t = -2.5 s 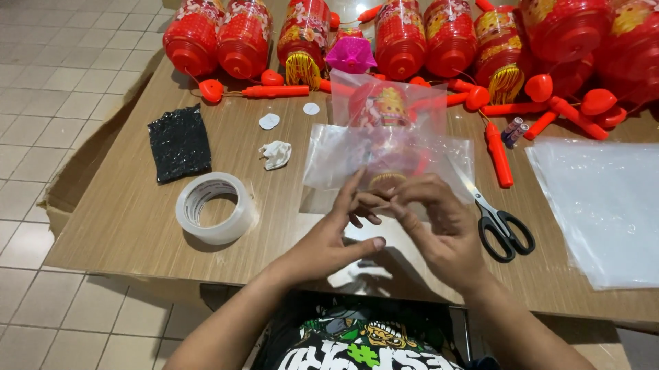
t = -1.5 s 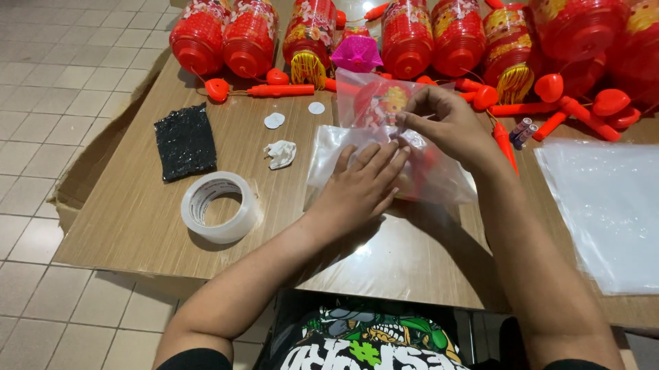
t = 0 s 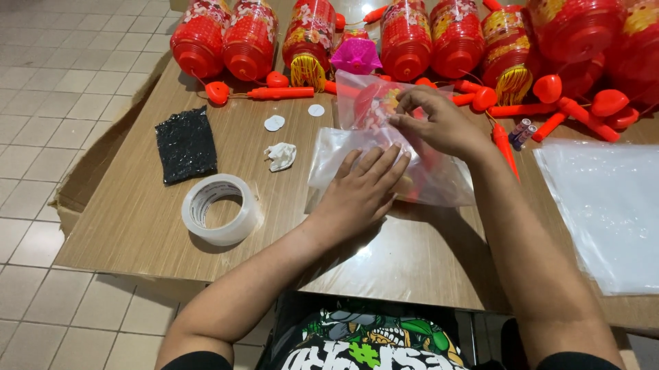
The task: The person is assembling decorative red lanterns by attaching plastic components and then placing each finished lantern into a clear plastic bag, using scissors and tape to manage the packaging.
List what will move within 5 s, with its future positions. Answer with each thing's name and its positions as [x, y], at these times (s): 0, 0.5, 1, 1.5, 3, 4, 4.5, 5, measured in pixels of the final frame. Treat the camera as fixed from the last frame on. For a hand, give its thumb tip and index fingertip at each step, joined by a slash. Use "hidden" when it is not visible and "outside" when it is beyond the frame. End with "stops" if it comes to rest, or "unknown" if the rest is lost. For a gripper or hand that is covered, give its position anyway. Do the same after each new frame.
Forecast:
red lantern in clear plastic bag: [391, 139] [393, 139] [395, 139] [394, 144] [386, 157] [373, 160] stops
roll of clear tape: [220, 209] [220, 209] [220, 209] [220, 209] [220, 209] [229, 217] [220, 226] [225, 228]
strip of clear tape: [388, 120] [384, 115] [380, 110] hidden hidden hidden hidden hidden
left hand: [393, 197]/[407, 156] [394, 196]/[408, 156] [395, 196]/[407, 156] [324, 111]/[313, 75] [318, 180]/[319, 162] [257, 219]/[262, 220] [258, 214]/[251, 193] [257, 186]/[258, 197]
right hand: [391, 121]/[396, 118] [392, 121]/[400, 110] [393, 103]/[409, 90] [492, 93]/[504, 92] [444, 167]/[448, 151] [270, 240]/[270, 212] [271, 248]/[268, 231] [271, 250]/[271, 236]

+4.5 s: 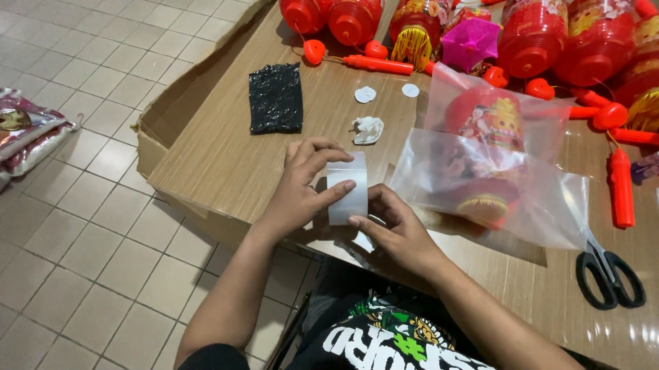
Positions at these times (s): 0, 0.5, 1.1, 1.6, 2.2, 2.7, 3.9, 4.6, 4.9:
roll of clear tape: [347, 189] [352, 192] [350, 205] [342, 200] [341, 196] [348, 191] [367, 194] [366, 200] [371, 208]
left hand: [354, 185]/[351, 162] [361, 157]/[357, 168] [354, 150]/[362, 175] [365, 185]/[360, 169] [364, 224]/[340, 144] [368, 219]/[351, 137] [384, 218]/[379, 149] [379, 212]/[380, 161] [378, 212]/[381, 168]
right hand: [354, 221]/[353, 204] [354, 223]/[355, 209] [364, 181]/[372, 161] [366, 166]/[359, 161] [352, 178]/[359, 168] [358, 186]/[366, 184] [372, 173]/[380, 169] [377, 170]/[386, 165] [369, 175]/[391, 161]

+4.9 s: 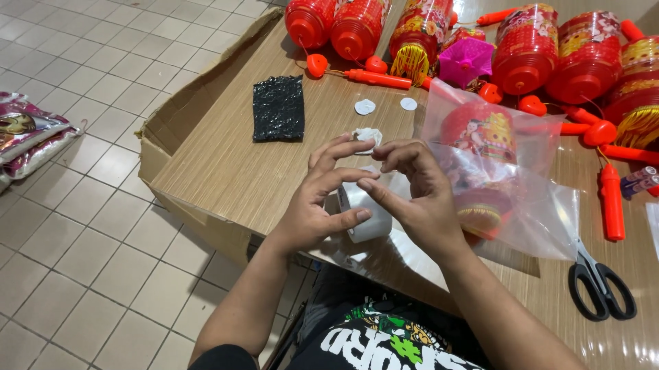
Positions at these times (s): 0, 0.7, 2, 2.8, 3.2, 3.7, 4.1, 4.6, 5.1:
black-handled scissors: [590, 265] hidden [575, 270] [557, 253] [470, 215] [442, 183] [445, 181] [452, 189] [459, 190]
left hand: [373, 217]/[377, 175] [353, 202]/[365, 169] [320, 189]/[370, 160] [315, 186]/[372, 160] [304, 180]/[367, 161] [290, 177]/[368, 172] [291, 181]/[369, 172] [290, 179]/[363, 144] [360, 236]/[351, 142]
right hand: [366, 181]/[387, 169] [533, 205]/[536, 194] [568, 299]/[595, 282] [569, 289]/[588, 244] [484, 259]/[492, 208] [459, 218]/[462, 172] [487, 213]/[467, 173] [478, 215]/[473, 182] [493, 217]/[488, 181]

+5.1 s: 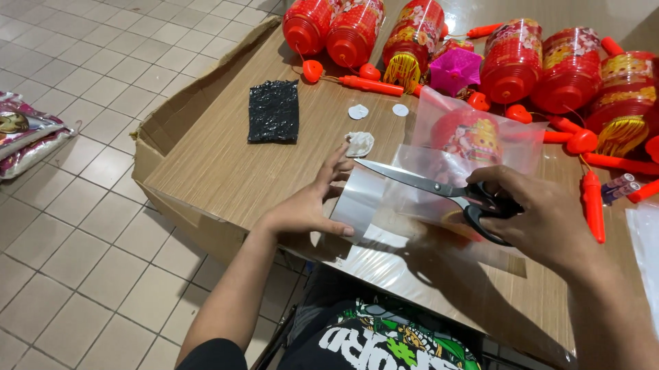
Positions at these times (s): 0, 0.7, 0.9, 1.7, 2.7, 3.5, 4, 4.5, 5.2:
roll of clear tape: [356, 205] [289, 167] [289, 163] [314, 167] stops
black-handled scissors: [449, 191] [630, 235] [603, 256] [573, 256] [631, 278] stops
strip of clear tape: [352, 141] [289, 108] [295, 109] [350, 119] [510, 177] [532, 176] [534, 176] [530, 176] [528, 177]
left hand: [353, 235]/[345, 143] [303, 199]/[281, 113] [303, 189]/[290, 112] [362, 189]/[347, 120] [452, 214]/[450, 147] [360, 119]/[356, 112] [357, 106]/[361, 105] [366, 103]/[369, 98] [356, 111]/[358, 103]
right hand: [482, 219]/[477, 183] [612, 254]/[642, 241] [605, 280]/[621, 266] [575, 284]/[582, 259] [541, 176]/[544, 173] [546, 161]/[573, 159] [547, 164]/[575, 163] [541, 161]/[565, 157] [538, 162]/[562, 158]

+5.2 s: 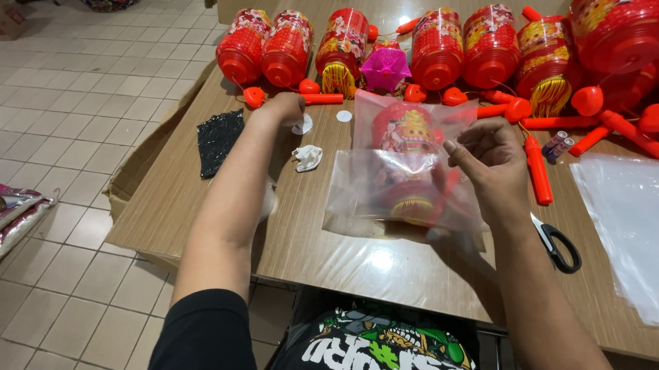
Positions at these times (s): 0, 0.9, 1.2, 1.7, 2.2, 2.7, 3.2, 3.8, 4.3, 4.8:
round white label: [303, 123] [404, 107] [420, 141] [418, 146] [420, 154] [417, 154] [416, 153] [413, 154] stops
strip of clear tape: [443, 156] [444, 156] [448, 151] [454, 145] [447, 149] [441, 147] [420, 154] [416, 156] stops
left hand: [301, 124]/[302, 116] [396, 105]/[396, 99] [413, 137]/[417, 129] [412, 141]/[416, 134] [410, 151]/[409, 140] [395, 147]/[403, 141] [399, 161]/[409, 160] [396, 165]/[406, 165] [391, 164]/[402, 165] [389, 165]/[401, 166]
right hand: [447, 141]/[467, 133] [449, 143]/[474, 133] [463, 134]/[478, 127] [470, 131]/[479, 126] [458, 137]/[471, 131] [458, 134]/[463, 127] [423, 147]/[427, 131] [423, 148]/[421, 133] [413, 159]/[411, 149] [410, 160]/[409, 150]

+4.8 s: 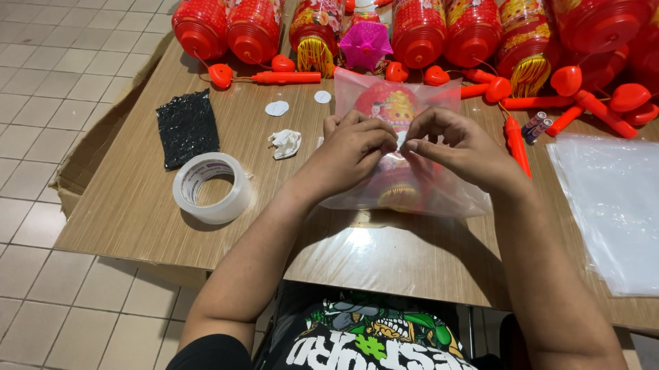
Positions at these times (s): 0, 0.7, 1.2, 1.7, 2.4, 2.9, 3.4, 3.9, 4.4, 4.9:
left hand: [379, 153]/[391, 154] [382, 155]/[390, 156] [381, 155]/[392, 156] [381, 155]/[392, 157] [385, 154]/[395, 151] [383, 160]/[390, 165] [385, 124]/[370, 87] [389, 127]/[368, 99] stops
right hand: [403, 149]/[401, 137] [407, 157]/[402, 136] [409, 157]/[408, 131] [409, 156]/[415, 142] [407, 154]/[402, 122] [407, 155]/[402, 125] [456, 117]/[458, 90] [424, 134]/[430, 103] [427, 133]/[425, 107] [426, 135]/[424, 110]

